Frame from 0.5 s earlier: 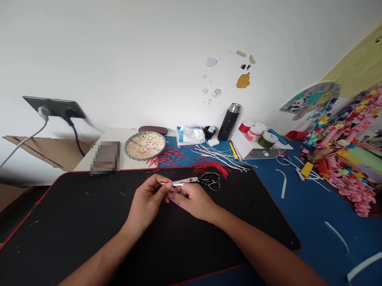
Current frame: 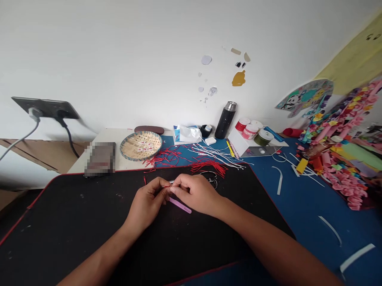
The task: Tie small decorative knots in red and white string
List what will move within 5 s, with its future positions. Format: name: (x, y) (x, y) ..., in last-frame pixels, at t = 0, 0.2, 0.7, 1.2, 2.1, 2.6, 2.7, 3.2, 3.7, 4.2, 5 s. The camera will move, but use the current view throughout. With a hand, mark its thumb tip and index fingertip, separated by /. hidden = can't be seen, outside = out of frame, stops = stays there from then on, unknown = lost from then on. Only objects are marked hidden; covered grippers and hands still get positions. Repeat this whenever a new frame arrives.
right hand: (173, 189)/(173, 191) (177, 179)/(178, 181) (169, 189)/(172, 194) (166, 196)/(175, 203) (169, 194)/(173, 203) (175, 181)/(178, 187) (176, 180)/(179, 186) (176, 178)/(179, 184) (181, 173)/(179, 178) (172, 180)/(173, 182) (171, 183)/(172, 185)

